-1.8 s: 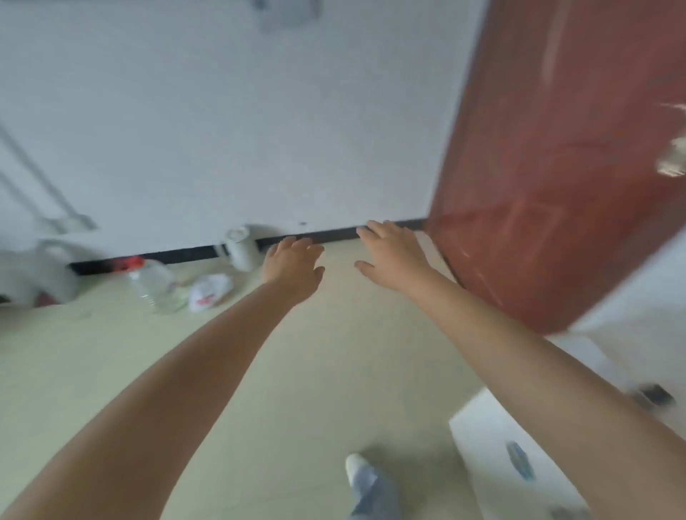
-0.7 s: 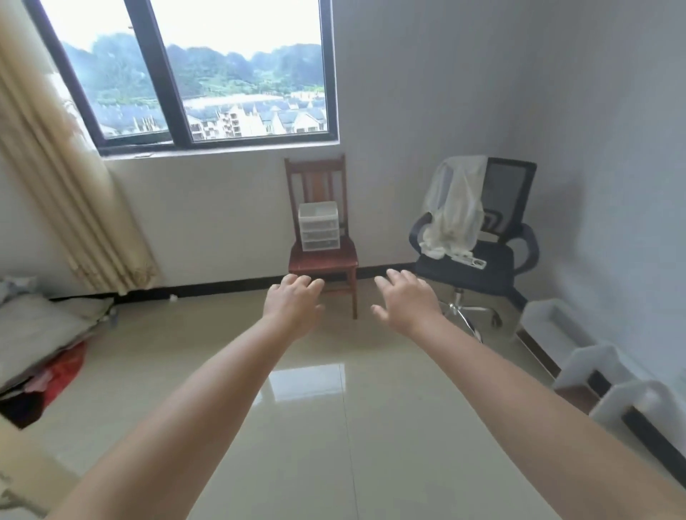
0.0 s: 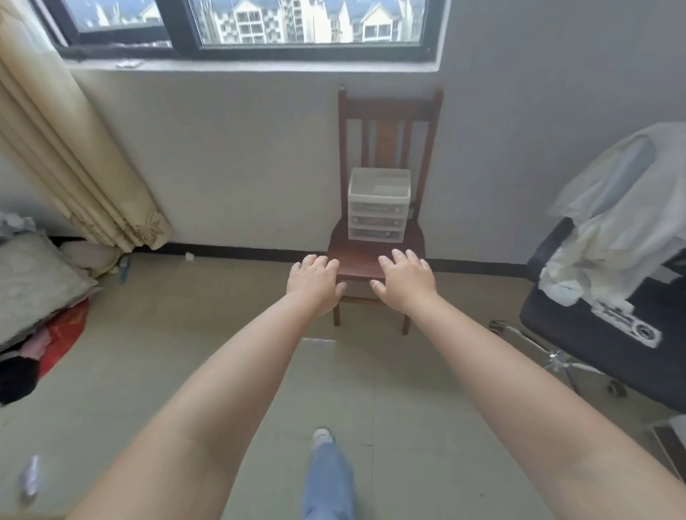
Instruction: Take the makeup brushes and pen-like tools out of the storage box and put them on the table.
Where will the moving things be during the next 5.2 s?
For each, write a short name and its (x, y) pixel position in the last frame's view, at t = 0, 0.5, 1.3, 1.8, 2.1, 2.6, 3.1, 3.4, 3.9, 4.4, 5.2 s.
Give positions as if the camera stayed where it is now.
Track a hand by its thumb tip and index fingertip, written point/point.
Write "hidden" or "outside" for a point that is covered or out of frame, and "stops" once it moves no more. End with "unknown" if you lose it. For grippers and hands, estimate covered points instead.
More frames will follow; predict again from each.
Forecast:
bunch of makeup brushes and pencils: hidden hidden hidden hidden (371, 218) (371, 218) (378, 224) (381, 223) (376, 227) (373, 227) (397, 221)
brown cosmetic pen with silver cap: hidden hidden hidden hidden hidden hidden hidden hidden (360, 224) (357, 223) (402, 202)
left hand: (344, 277)/(334, 257) (335, 224)/(331, 220) (352, 205)/(355, 197) (354, 198)/(354, 199) (347, 208)/(351, 203) (345, 221)/(345, 224) (341, 224)/(342, 227) (342, 224)/(344, 227) (342, 225)/(343, 228) (345, 224)/(343, 228) (339, 223)/(340, 221)
right hand: (371, 278)/(382, 254) (362, 228)/(371, 227) (374, 215)/(375, 208) (373, 219)/(375, 215) (372, 225)/(373, 222) (369, 214)/(368, 213) (365, 222)/(367, 221) (361, 215)/(366, 213) (376, 223)/(368, 224) (375, 222)/(367, 224) (390, 217)/(392, 211)

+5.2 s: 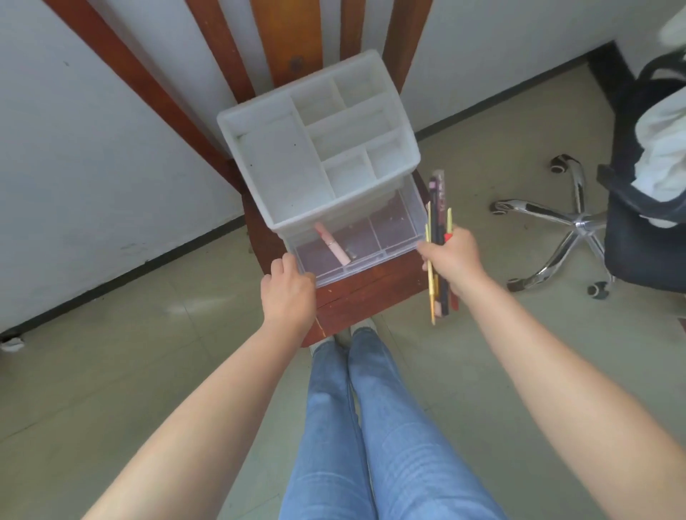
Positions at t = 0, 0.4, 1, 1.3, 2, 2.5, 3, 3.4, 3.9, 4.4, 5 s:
clear plastic drawer: (357, 238) (348, 248) (366, 238) (366, 238) (359, 229) (359, 216) stops
bunch of makeup brushes and pencils: (439, 252) (391, 221) (421, 268) (424, 268) (388, 241) (399, 260) (539, 422) outside outside hidden hidden
slim pale pink tube: (332, 244) (332, 244) (357, 244) (363, 235) (307, 239) (321, 238) (539, 327) outside outside hidden hidden
brown cosmetic pen with silver cap: (438, 198) (336, 220) (405, 234) (422, 226) (386, 202) (394, 224) (590, 357) outside hidden hidden hidden
left hand: (299, 301)/(297, 295) (304, 286)/(303, 280) (346, 248)/(356, 233) (361, 239)/(353, 231) (310, 246)/(319, 255) (330, 244)/(332, 253) (550, 343)/(563, 352) outside outside unknown
right hand: (416, 245)/(426, 241) (379, 225)/(369, 223) (414, 270)/(414, 265) (414, 268)/(411, 265) (383, 244)/(378, 239) (392, 263)/(385, 254) (505, 402)/(532, 412) outside outside unknown

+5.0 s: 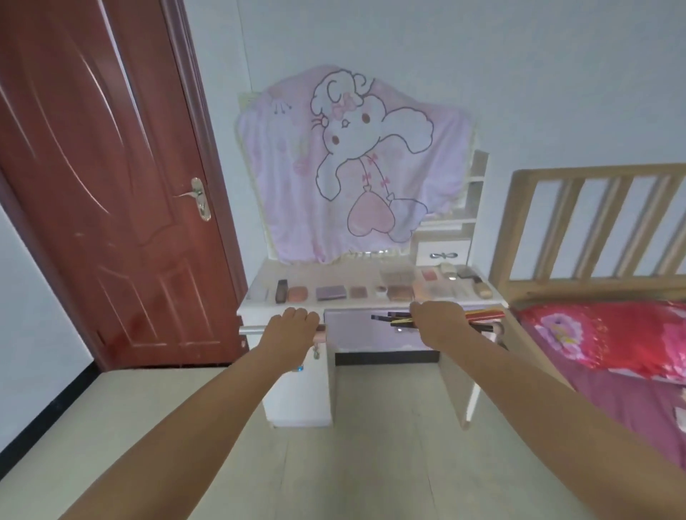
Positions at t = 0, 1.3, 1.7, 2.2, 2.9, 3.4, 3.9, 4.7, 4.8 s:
bunch of makeup brushes and pencils: (445, 321) (353, 262) (353, 257) hidden hidden hidden hidden hidden hidden
slim pale pink tube: (318, 338) (328, 267) (330, 268) hidden hidden hidden hidden hidden hidden
brown cosmetic pen with silver cap: (281, 329) (317, 247) (317, 249) (309, 241) hidden hidden hidden hidden hidden
left hand: (303, 344)/(304, 319) (324, 266)/(324, 262) (326, 269)/(322, 263) (195, 275)/(181, 268) unknown
right hand: (425, 318)/(417, 311) (346, 262)/(345, 263) (343, 263)/(342, 257) (202, 265)/(192, 255) unknown

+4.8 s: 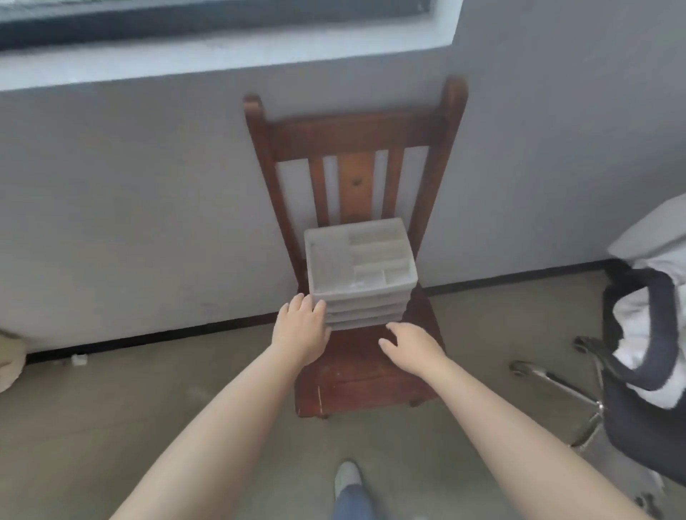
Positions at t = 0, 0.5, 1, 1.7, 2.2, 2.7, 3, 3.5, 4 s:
clear plastic drawer: (364, 323) (362, 319) (371, 343) (370, 338) (367, 337) (362, 337) (364, 328) stops
bunch of dark cosmetic tubes and a long brush: hidden hidden (344, 320) (335, 333) (337, 334) (361, 328) (404, 344) (421, 346) (416, 349)
bunch of pink and gold cosmetic tubes: hidden hidden (375, 316) (375, 316) (375, 316) (375, 316) (375, 316) (393, 314) (398, 315)
left hand: (331, 320)/(321, 298) (328, 308)/(322, 287) (331, 323)/(318, 300) (324, 360)/(323, 360) (323, 361)/(324, 360) (321, 357)/(310, 350) (347, 344)/(345, 340) (390, 345)/(379, 328) (382, 347)/(379, 326)
right hand: (381, 338)/(387, 325) (369, 310)/(370, 302) (375, 356)/(376, 352) (350, 357)/(333, 323) (340, 357)/(339, 332) (368, 346)/(364, 329) (400, 367)/(405, 351) (414, 371)/(420, 353) (411, 374)/(410, 356)

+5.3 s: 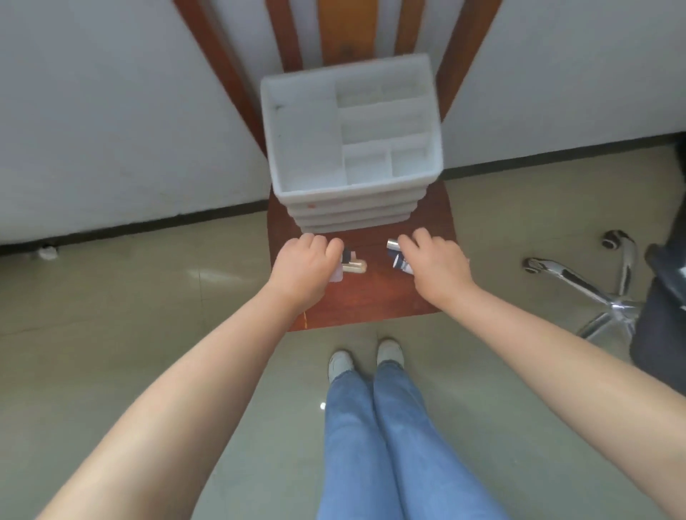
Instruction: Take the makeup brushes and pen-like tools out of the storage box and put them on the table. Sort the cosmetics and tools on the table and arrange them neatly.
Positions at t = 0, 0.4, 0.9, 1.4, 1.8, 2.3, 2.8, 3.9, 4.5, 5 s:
bunch of dark cosmetic tubes and a long brush: (405, 257) outside hidden hidden hidden hidden hidden hidden hidden hidden
bunch of pink and gold cosmetic tubes: (345, 265) outside hidden hidden hidden hidden hidden hidden hidden hidden
left hand: (301, 285)/(319, 264) (570, 279)/(595, 271) unknown
right hand: (439, 292)/(416, 259) outside unknown

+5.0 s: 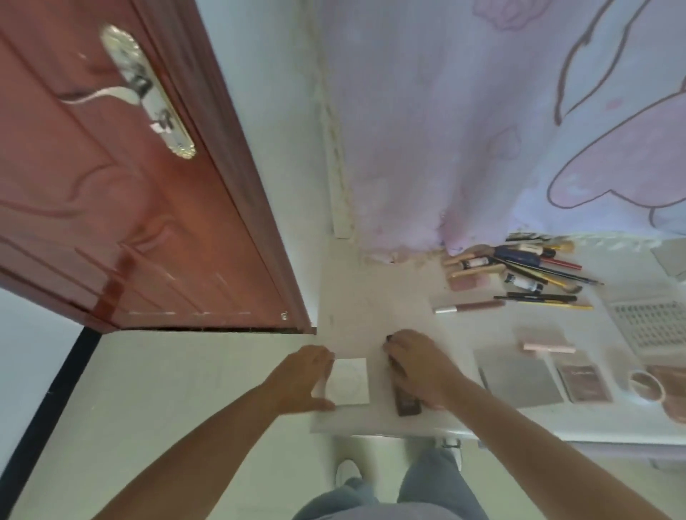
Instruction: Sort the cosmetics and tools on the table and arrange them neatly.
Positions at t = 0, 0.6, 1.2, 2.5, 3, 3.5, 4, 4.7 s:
square silver-white compact case: (346, 382) (340, 384) (330, 305) (342, 193) (331, 201) (329, 175) (345, 186) (352, 241)
left hand: (340, 402)/(337, 344) (341, 419)/(321, 358) (305, 307)/(309, 285) (309, 170)/(304, 145) (302, 181)/(310, 174) (286, 181)/(305, 168) (323, 201)/(307, 152) (329, 264)/(328, 209)
right hand: (382, 357)/(380, 341) (352, 394)/(346, 371) (340, 331)/(337, 303) (366, 184)/(358, 169) (348, 210)/(349, 174) (355, 201)/(352, 174) (355, 220)/(346, 167) (362, 258)/(352, 231)

